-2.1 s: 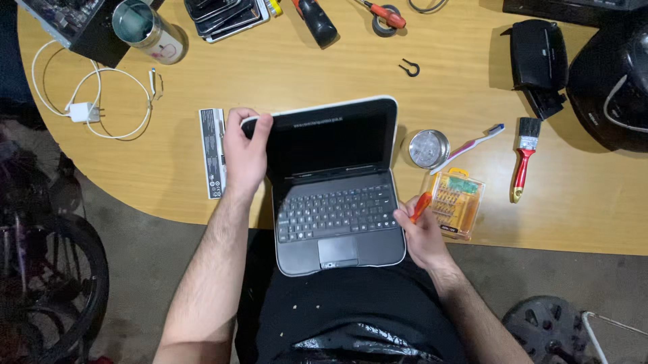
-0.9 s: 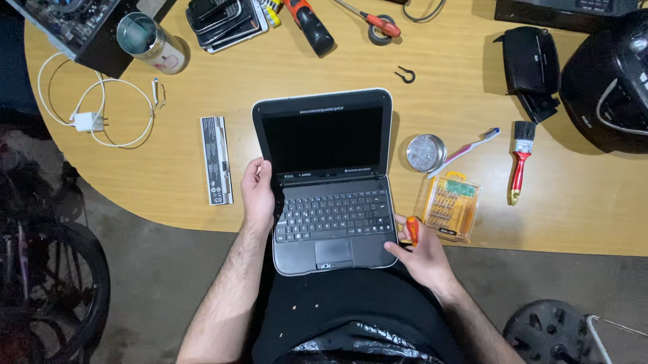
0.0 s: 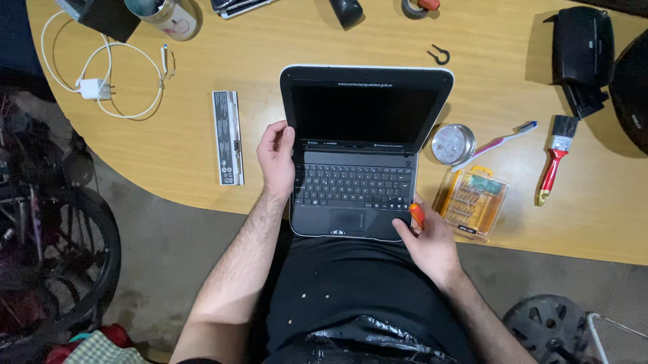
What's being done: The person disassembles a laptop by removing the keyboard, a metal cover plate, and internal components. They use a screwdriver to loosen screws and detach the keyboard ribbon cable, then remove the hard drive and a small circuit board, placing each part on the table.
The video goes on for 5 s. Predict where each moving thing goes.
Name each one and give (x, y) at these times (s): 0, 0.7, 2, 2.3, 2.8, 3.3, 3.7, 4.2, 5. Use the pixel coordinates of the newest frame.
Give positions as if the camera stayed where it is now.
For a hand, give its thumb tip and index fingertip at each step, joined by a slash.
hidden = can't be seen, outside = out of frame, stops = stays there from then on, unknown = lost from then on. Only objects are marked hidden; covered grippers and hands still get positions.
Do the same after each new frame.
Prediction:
black laptop keyboard: (353, 187) (356, 187) (356, 189) (356, 189) (355, 203) (353, 207) stops
orange-handled screwdriver: (417, 215) (431, 207) (441, 182) (447, 189) (448, 206) (450, 215) (446, 212) (434, 213) (442, 203)
left hand: (289, 128)/(291, 122) (301, 180)/(303, 160) (296, 192)/(295, 186) (299, 195)/(297, 189) (300, 204)/(298, 201) (297, 205)/(295, 204) (287, 209)/(298, 205) (295, 208)/(289, 196) (303, 200)/(301, 193)
right hand: (390, 221)/(409, 207) (402, 211)/(416, 188) (415, 186)/(434, 188) (413, 192)/(440, 198) (408, 203)/(437, 215) (416, 211)/(439, 225) (416, 213)/(441, 222) (405, 220)/(417, 213) (430, 200)/(427, 207)

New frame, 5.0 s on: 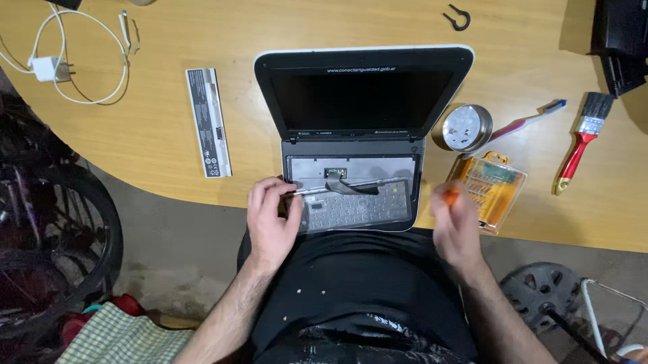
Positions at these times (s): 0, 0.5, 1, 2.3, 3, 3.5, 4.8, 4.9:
orange-handled screwdriver: (451, 197) (429, 172) (426, 189) (372, 168) (372, 166) (377, 161) (343, 150) (343, 149)
left hand: (296, 195)/(294, 188) (335, 235)/(322, 192) (330, 226)/(325, 183) (341, 220)/(325, 186) stops
right hand: (437, 193)/(433, 201) (416, 164)/(400, 176) (402, 192)/(403, 189) (360, 169)/(374, 164) (360, 166)/(374, 162) (366, 162)/(384, 150) (338, 162)/(340, 137) (338, 161)/(340, 137)

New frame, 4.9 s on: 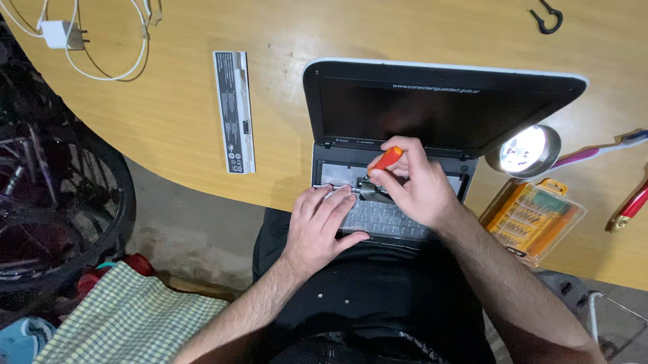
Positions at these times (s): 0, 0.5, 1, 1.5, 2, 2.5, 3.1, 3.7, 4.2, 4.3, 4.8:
black laptop keyboard: (379, 214) (377, 215) (384, 221) (388, 223) (408, 251) (413, 230) (402, 223) (299, 192) (277, 142) (274, 134) (189, 122)
orange-handled screwdriver: (384, 161) (384, 161) (475, 197) (463, 232) (487, 249) (509, 242) (493, 239) (464, 239) (443, 231) (445, 229) (436, 224)
left hand: (370, 234)/(355, 196) (370, 234)/(355, 196) (371, 236)/(357, 197) (355, 242)/(362, 199) (363, 275)/(362, 221) (345, 237)/(355, 233) (332, 213)/(339, 218) (259, 242)/(264, 230) (269, 196)/(266, 185) (267, 188)/(262, 175) (197, 176)/(192, 167)
right hand: (376, 173)/(382, 146) (377, 172)/(382, 148) (457, 199)/(465, 181) (450, 233)/(456, 219) (479, 268)/(479, 219) (480, 242)/(496, 249) (468, 238)/(478, 239) (451, 241)/(446, 229) (426, 232)/(423, 227) (428, 229)/(424, 227) (419, 224)/(416, 220)

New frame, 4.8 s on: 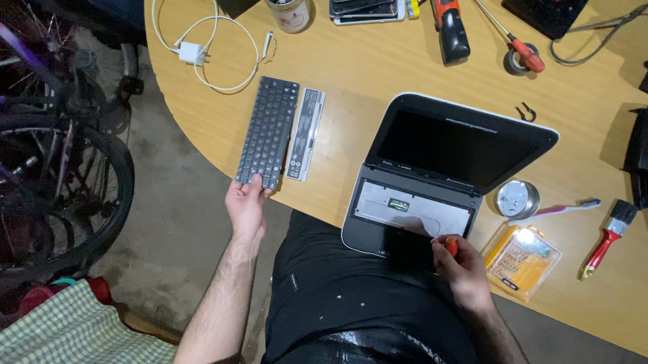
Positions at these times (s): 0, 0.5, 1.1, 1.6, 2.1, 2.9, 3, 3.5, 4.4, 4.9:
orange-handled screwdriver: (450, 247) (465, 243) (488, 242) (480, 263) (460, 267) (463, 264) (461, 262) (455, 262) (509, 246) (500, 240)
left hand: (258, 176)/(253, 169) (278, 191)/(254, 185) (353, 207)/(352, 190) (351, 205)/(352, 188) (346, 208)/(349, 187) (388, 208)/(354, 186) stops
right hand: (435, 245)/(432, 243) (455, 238)/(442, 243) (474, 232)/(478, 227) (460, 259)/(464, 250) (455, 264)/(457, 231) (458, 259)/(463, 222) (457, 260)/(462, 224) (453, 263)/(454, 228) (497, 232)/(498, 235) (484, 226)/(493, 231)

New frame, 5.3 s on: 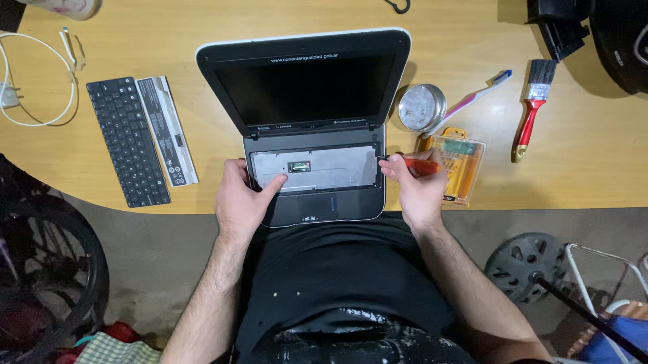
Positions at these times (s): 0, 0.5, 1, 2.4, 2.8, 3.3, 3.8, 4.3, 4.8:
silver metal cover plate: (315, 168) (315, 168) (315, 168) (315, 168) (315, 168) (315, 171) (317, 173) (326, 179) (320, 214)
orange-handled screwdriver: (415, 165) (415, 162) (416, 166) (408, 189) (409, 188) (415, 182) (413, 168) (425, 174) (427, 206)
left hand: (284, 183)/(248, 170) (284, 182)/(248, 170) (284, 180)/(249, 169) (292, 181)/(248, 164) (291, 180)/(248, 163) (276, 177)/(251, 168) (277, 182)/(249, 168) (269, 193)/(266, 186) (257, 211)/(255, 220)
right hand: (391, 155)/(405, 157) (393, 148)/(401, 149) (394, 154)/(405, 156) (383, 185)/(398, 181) (386, 185)/(395, 181) (396, 176)/(402, 171) (371, 173)/(390, 178) (384, 177)/(412, 185) (388, 194)/(416, 214)

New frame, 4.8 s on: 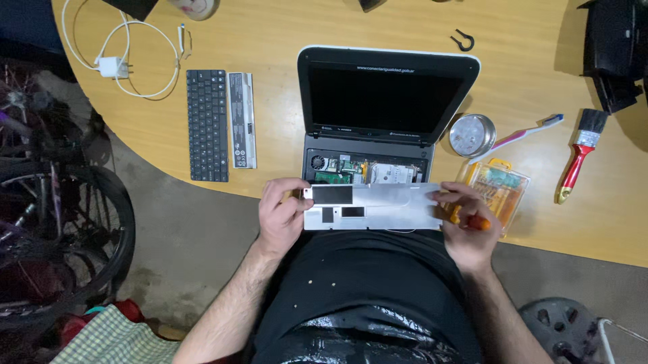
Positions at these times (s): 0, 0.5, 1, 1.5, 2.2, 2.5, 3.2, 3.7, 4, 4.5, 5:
silver metal cover plate: (373, 206) (362, 196) (312, 170) (201, 123) (180, 155) (172, 150) (174, 132) stops
orange-handled screwdriver: (472, 220) (484, 215) (463, 204) (439, 199) (440, 198) (440, 196) (404, 192) (419, 193) (458, 200) (444, 199) (444, 204)
left hand: (313, 196)/(309, 204) (320, 198)/(318, 199) (269, 212)/(268, 224) (198, 170)/(208, 180) (176, 200)/(186, 210) (170, 192)/(181, 201) (181, 174)/(182, 184) (265, 186)/(277, 197) (302, 189)/(298, 183) (305, 180)/(306, 178) (301, 178)/(304, 181)
right hand: (434, 205)/(460, 226) (440, 201)/(466, 221) (432, 189)/(436, 202) (416, 191)/(425, 206) (414, 192)/(426, 205) (415, 192)/(426, 205) (382, 191)/(397, 207) (403, 190)/(400, 213) (440, 194)/(445, 204) (429, 201)/(434, 189) (429, 203)/(431, 197)

